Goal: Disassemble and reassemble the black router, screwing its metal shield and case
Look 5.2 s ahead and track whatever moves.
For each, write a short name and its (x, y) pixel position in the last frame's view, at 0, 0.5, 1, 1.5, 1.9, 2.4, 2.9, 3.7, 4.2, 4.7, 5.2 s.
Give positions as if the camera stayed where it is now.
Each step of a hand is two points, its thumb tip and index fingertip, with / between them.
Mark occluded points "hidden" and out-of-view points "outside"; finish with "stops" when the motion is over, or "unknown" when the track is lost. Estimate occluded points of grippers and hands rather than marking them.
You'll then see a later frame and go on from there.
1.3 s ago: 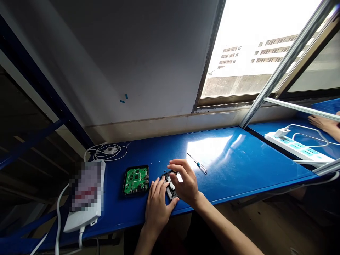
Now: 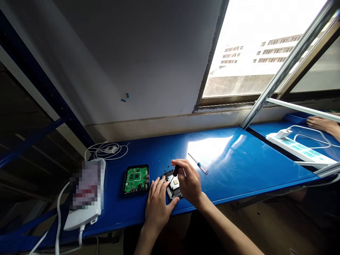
black and yellow screwdriver: (176, 171) (175, 170) (174, 170) (183, 162) (189, 155) (198, 152) (208, 152) (200, 177) stops
metal shield plate: (174, 183) (174, 183) (174, 183) (174, 183) (174, 183) (174, 183) (174, 183) (174, 183) (175, 184) (178, 184) (183, 192)
left hand: (173, 196)/(170, 183) (173, 196)/(170, 183) (174, 196)/(170, 182) (174, 196)/(170, 182) (171, 192)/(169, 177) (178, 180)/(175, 169) (176, 178)/(174, 170) (175, 192)/(167, 174) (174, 197)/(165, 173) (174, 192)/(166, 167) (178, 198)/(180, 179)
right hand: (180, 168)/(172, 161) (177, 169)/(171, 161) (173, 169)/(170, 162) (187, 161)/(185, 153) (192, 152)/(192, 147) (197, 152)/(197, 148) (204, 152)/(204, 148) (181, 175)/(182, 166) (181, 194)/(175, 177) (183, 192)/(177, 172) (192, 199)/(188, 177)

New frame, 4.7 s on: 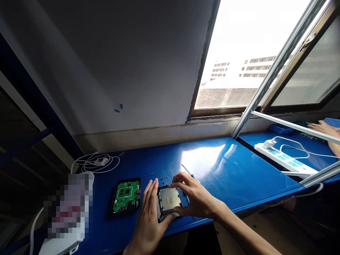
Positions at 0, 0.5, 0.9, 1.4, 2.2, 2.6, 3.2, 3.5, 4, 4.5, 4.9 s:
metal shield plate: (170, 199) (175, 211) (181, 224) (182, 226) (179, 249) (176, 244) (170, 240) (169, 234) (174, 233) (175, 238) (174, 238)
left hand: (166, 209)/(158, 182) (168, 219)/(170, 197) (177, 236)/(178, 209) (171, 232)/(173, 208) (182, 245)/(176, 211) (178, 245)/(177, 216) (176, 250)/(173, 218) (170, 248)/(163, 216) (168, 247)/(161, 214) (173, 246)/(165, 213) (179, 241)/(172, 209)
right hand: (175, 209)/(169, 187) (183, 219)/(178, 195) (193, 240)/(191, 206) (196, 243)/(192, 208) outside/(181, 234) outside/(176, 226) (168, 254)/(165, 213) (174, 245)/(171, 207) outside/(181, 214) outside/(179, 221) outside/(171, 224)

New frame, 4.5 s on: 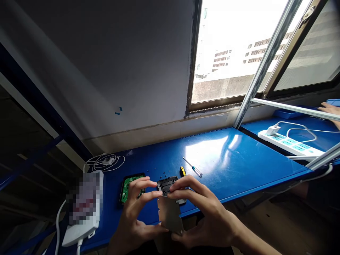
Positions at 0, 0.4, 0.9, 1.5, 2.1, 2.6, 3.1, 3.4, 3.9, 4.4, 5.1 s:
black and yellow screwdriver: (184, 174) (184, 174) (184, 174) (184, 174) (184, 174) (184, 174) (187, 173) (185, 172) (178, 153) (175, 156) (178, 156)
metal shield plate: (170, 215) (170, 216) (170, 213) (171, 212) (172, 189) stops
left hand: (169, 222)/(161, 196) (176, 219)/(168, 193) (175, 218)/(168, 195) (178, 225)/(170, 199) (170, 196)/(169, 185) (167, 195)/(167, 183) (169, 194)/(168, 183) (168, 194)/(168, 182) (168, 197)/(170, 189) stops
right hand: (173, 234)/(170, 198) (172, 230)/(163, 201) (168, 233)/(162, 193) (177, 227)/(171, 200) (182, 197)/(179, 178) (193, 183)/(190, 176) (184, 175)/(184, 170) (184, 176)/(181, 166) (178, 153)/(180, 143) (175, 156)/(176, 146) (178, 156)/(180, 146)

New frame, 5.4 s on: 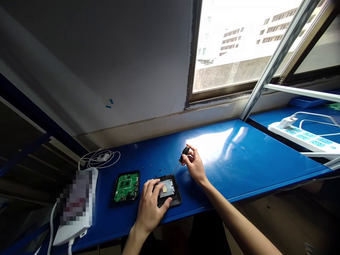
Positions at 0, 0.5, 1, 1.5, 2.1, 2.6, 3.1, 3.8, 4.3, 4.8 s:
black and yellow screwdriver: (183, 156) (180, 160) (181, 159) (182, 159) (182, 160) (182, 161) (181, 161) (171, 167) (171, 167) (174, 166)
right hand: (183, 154)/(186, 145) (181, 155)/(184, 147) (181, 155)/(184, 147) (182, 155)/(185, 147) (182, 157)/(186, 147) (183, 158)/(187, 147) (182, 160)/(185, 148) (171, 169)/(166, 158) (172, 170)/(167, 158) (175, 167)/(172, 155)

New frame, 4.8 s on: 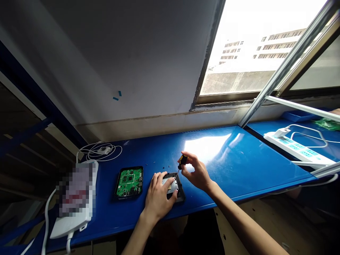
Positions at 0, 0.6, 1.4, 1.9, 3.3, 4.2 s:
black and yellow screwdriver: (182, 164) (183, 164) (184, 164) (185, 165) (191, 163) (192, 164)
right hand: (182, 165)/(181, 153) (185, 164)/(187, 151) (186, 164)/(189, 152) (187, 164)/(191, 153) (193, 159)/(197, 153) (195, 159)/(198, 154)

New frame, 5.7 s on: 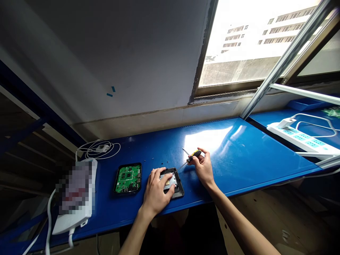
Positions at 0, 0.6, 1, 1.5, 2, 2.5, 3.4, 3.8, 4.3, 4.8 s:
black and yellow screwdriver: (191, 159) (191, 159) (191, 160) (188, 159) (187, 160) (182, 160) (173, 159) stops
right hand: (193, 155)/(197, 149) (193, 155)/(197, 149) (193, 157)/(198, 149) (190, 159)/(195, 149) (188, 159)/(193, 149) (183, 160)/(185, 148) (171, 161)/(167, 150) (175, 156)/(171, 150) (177, 156)/(168, 145) (170, 161)/(166, 151)

